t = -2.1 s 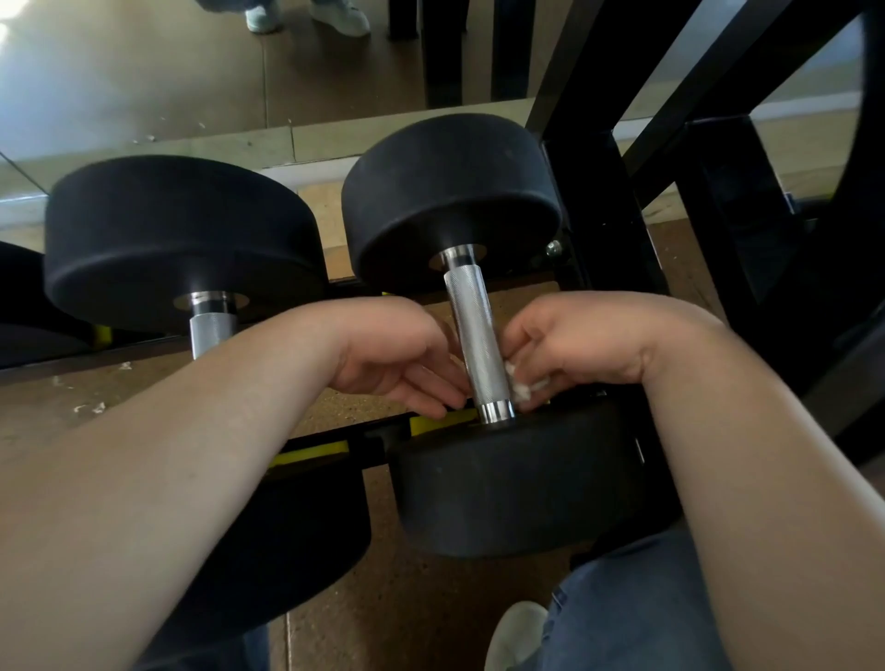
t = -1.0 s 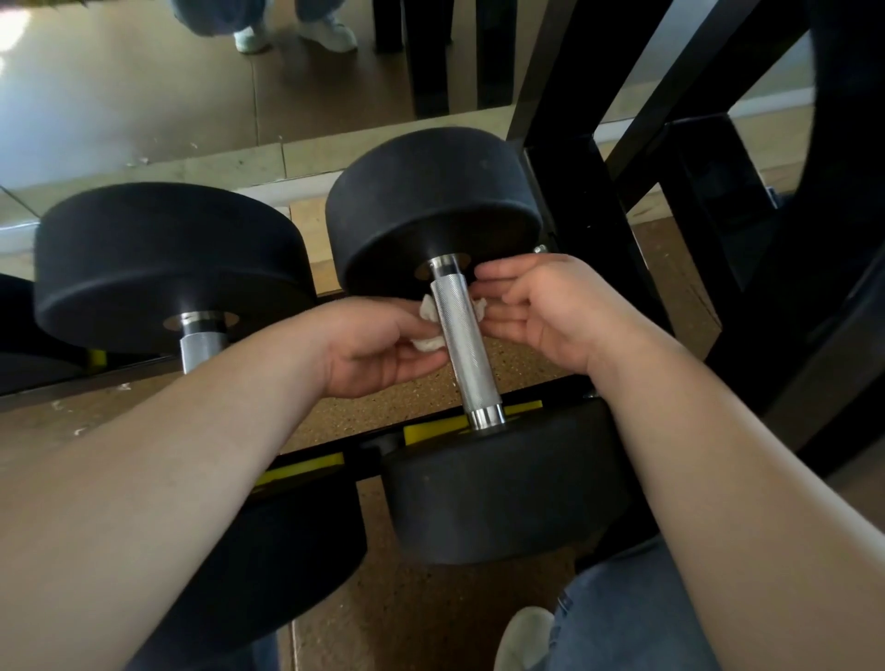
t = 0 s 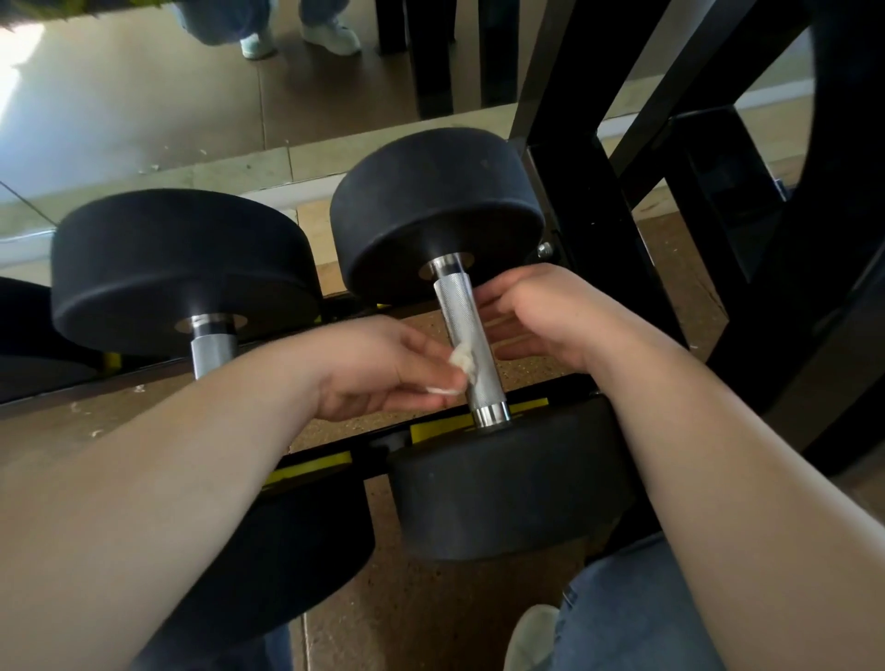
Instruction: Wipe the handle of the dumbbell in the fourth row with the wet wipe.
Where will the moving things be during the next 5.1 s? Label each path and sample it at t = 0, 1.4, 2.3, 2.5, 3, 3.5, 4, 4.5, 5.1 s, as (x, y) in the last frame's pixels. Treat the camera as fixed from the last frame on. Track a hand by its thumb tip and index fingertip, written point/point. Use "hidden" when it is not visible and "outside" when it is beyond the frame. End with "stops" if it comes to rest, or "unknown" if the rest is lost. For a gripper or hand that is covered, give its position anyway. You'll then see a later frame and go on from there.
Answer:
crumpled white wet wipe: (459, 368) (500, 351) (493, 312) (485, 313) (464, 336) (418, 298) (267, 396) (217, 391) (265, 450)
left hand: (462, 384)/(469, 375) (516, 357)/(498, 359) (476, 312)/(459, 306) (438, 311)/(438, 309) (448, 333)/(446, 335) (425, 304)/(436, 295) (252, 377)/(271, 380) (207, 407)/(198, 360) (206, 408)/(225, 380)
right hand: (492, 309)/(461, 307) (488, 284)/(468, 291) (463, 330)/(458, 311) (474, 332)/(484, 333) (469, 355)/(471, 346) (413, 327)/(410, 312) (250, 407)/(221, 349) (204, 398)/(195, 390) (260, 450)/(252, 445)

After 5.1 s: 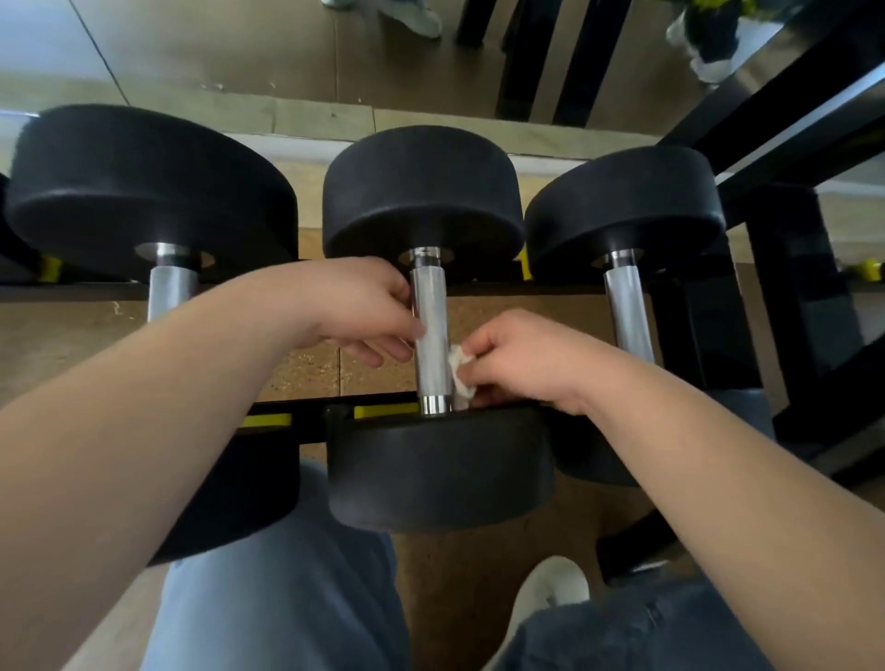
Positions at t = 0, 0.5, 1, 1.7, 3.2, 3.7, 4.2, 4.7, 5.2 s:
crumpled white wet wipe: (460, 374) (460, 382) (458, 365) (455, 279) (438, 276) (443, 308) (457, 310) (448, 331) (419, 365)
left hand: (427, 325)/(425, 307) (421, 327)/(423, 301) (409, 325)/(417, 294) (380, 326)/(407, 318) (374, 283)/(401, 299) (404, 295)/(446, 294) (396, 302)/(422, 297) (449, 335)/(448, 317) (416, 367)/(428, 355)
right hand: (457, 373)/(448, 367) (456, 373)/(443, 377) (449, 354)/(427, 347) (445, 293)/(432, 278) (434, 275)/(428, 259) (441, 303)/(436, 296) (449, 323)/(440, 319) (428, 335)/(435, 303) (451, 316)/(438, 295)

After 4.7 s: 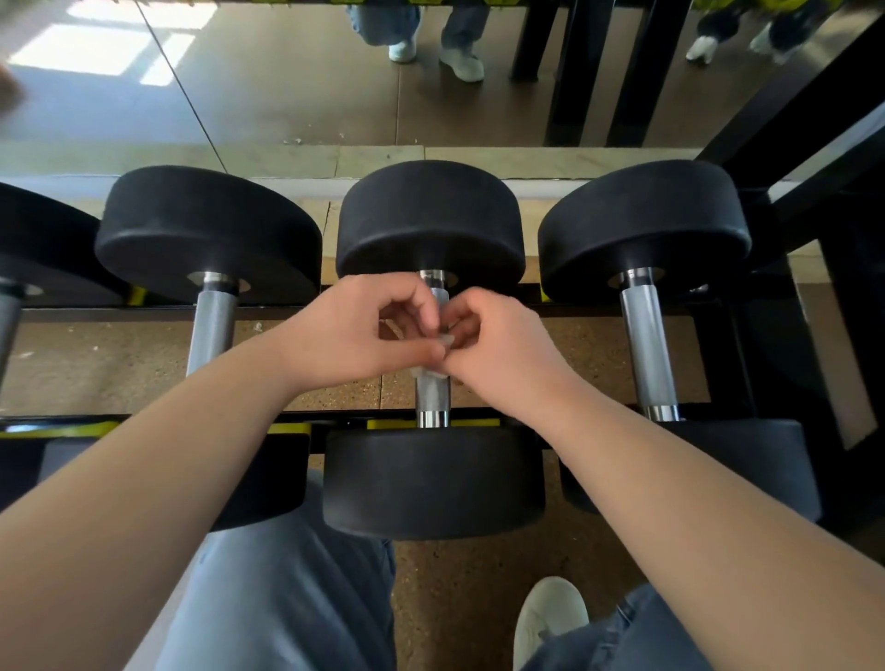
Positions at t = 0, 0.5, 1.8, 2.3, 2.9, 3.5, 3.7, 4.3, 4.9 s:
crumpled white wet wipe: (440, 349) (414, 381) (411, 347) (420, 397) (408, 316) (453, 323) (454, 415) (411, 338) (432, 323)
left hand: (439, 353)/(435, 335) (413, 383)/(421, 372) (417, 341)/(414, 338) (420, 414)/(419, 396) (422, 333)/(439, 323) (417, 323)/(453, 311) (405, 394)/(443, 397) (419, 337)/(414, 333) (426, 314)/(432, 302)
right hand: (421, 352)/(430, 323) (447, 335)/(435, 315) (443, 325)/(432, 333) (442, 322)/(436, 323) (446, 324)/(437, 326) (468, 305)/(452, 297) (472, 316)/(445, 306) (445, 313)/(438, 302) (428, 312)/(425, 297)

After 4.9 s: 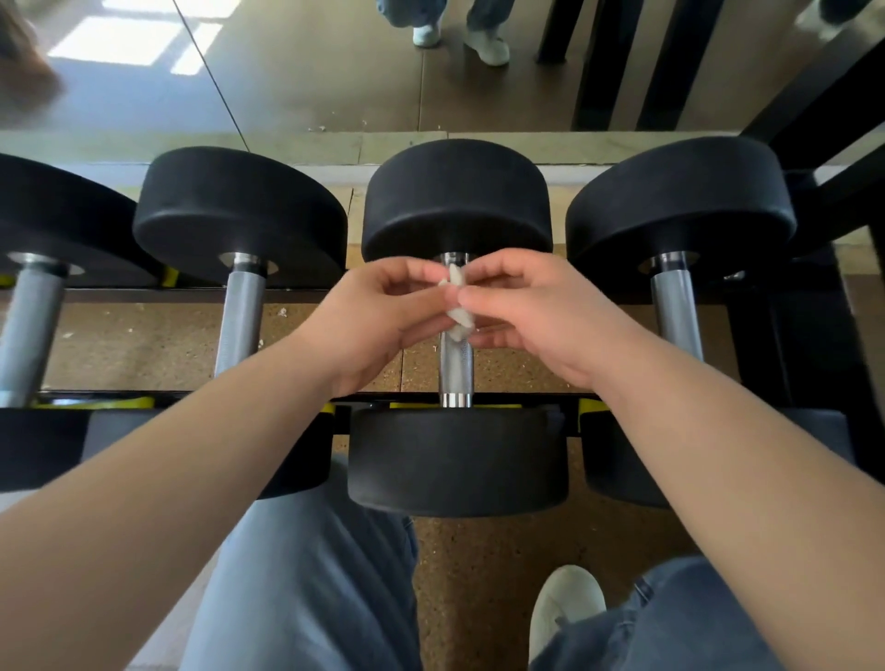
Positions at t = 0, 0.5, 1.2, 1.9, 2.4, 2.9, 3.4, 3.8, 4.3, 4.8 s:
crumpled white wet wipe: (458, 304) (481, 369) (479, 300) (480, 363) (478, 381) (452, 385) (436, 388) (482, 354) (438, 335) (427, 364)
left hand: (451, 295)/(457, 284) (440, 316)/(446, 305) (431, 316)/(440, 300) (425, 321)/(436, 305) (441, 325)/(458, 310) (430, 336)/(465, 314) (419, 345)/(459, 320) (425, 343)/(462, 325) (418, 312)/(434, 289) (411, 316)/(426, 293)
right hand: (454, 293)/(450, 278) (481, 374)/(445, 355) (480, 322)/(448, 291) (484, 367)/(452, 369) (478, 390)/(456, 369) (449, 399)/(458, 384) (431, 383)/(432, 378) (476, 333)/(461, 343) (435, 339)/(432, 330) (420, 346)/(420, 353)

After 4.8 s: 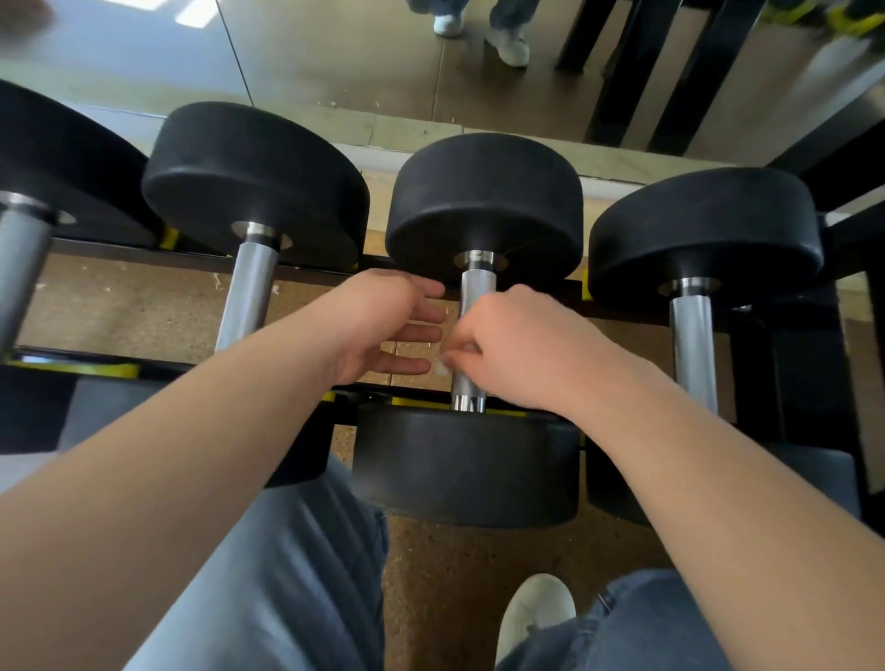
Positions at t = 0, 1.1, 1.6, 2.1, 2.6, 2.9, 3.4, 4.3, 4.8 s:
crumpled white wet wipe: (444, 362) (498, 370) (494, 366) (450, 340) (446, 338) (448, 307) (448, 323) (494, 320) (470, 333)
left hand: (431, 311)/(449, 289) (437, 325)/(473, 318) (440, 350)/(472, 347) (437, 342)/(465, 338) (437, 343)/(474, 353) (457, 305)/(482, 294) (456, 322)/(479, 323) (506, 307)/(507, 296) (469, 302)/(474, 313)
right hand: (440, 343)/(437, 351) (500, 380)/(473, 365) (498, 368)/(471, 356) (497, 350)/(477, 325) (517, 345)/(481, 316) (511, 326)/(484, 296) (514, 300)/(508, 288) (523, 287)/(502, 275) (465, 321)/(444, 266)

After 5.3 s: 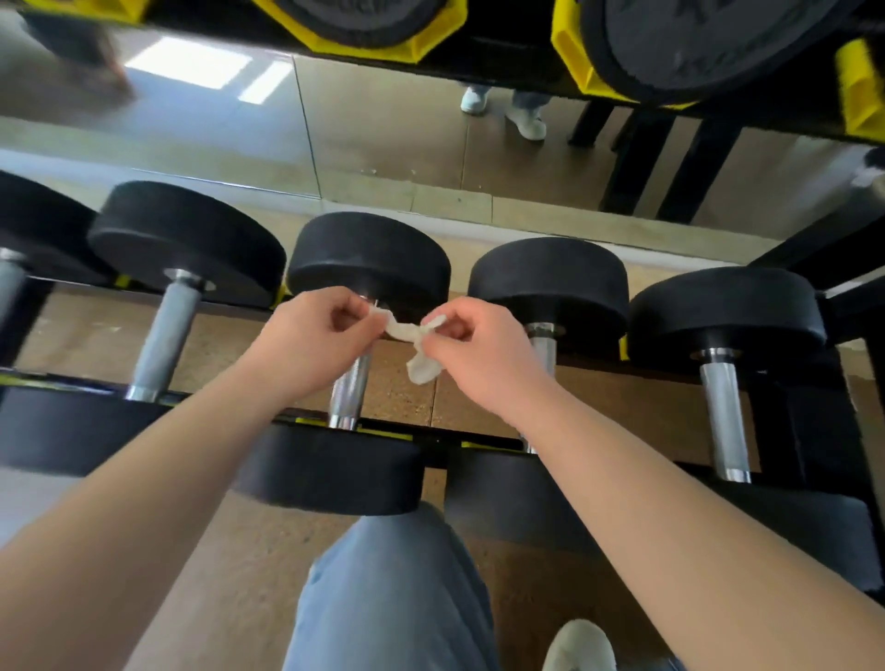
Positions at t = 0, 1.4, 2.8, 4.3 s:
crumpled white wet wipe: (416, 347) (355, 344) (333, 386) (381, 327)
left hand: (385, 309)/(376, 323) (354, 355)/(354, 344) (319, 366)/(340, 345) (347, 371)/(344, 342)
right hand: (425, 331)/(418, 321) (363, 346)/(354, 327) (325, 391)/(328, 391) (375, 316)/(368, 324)

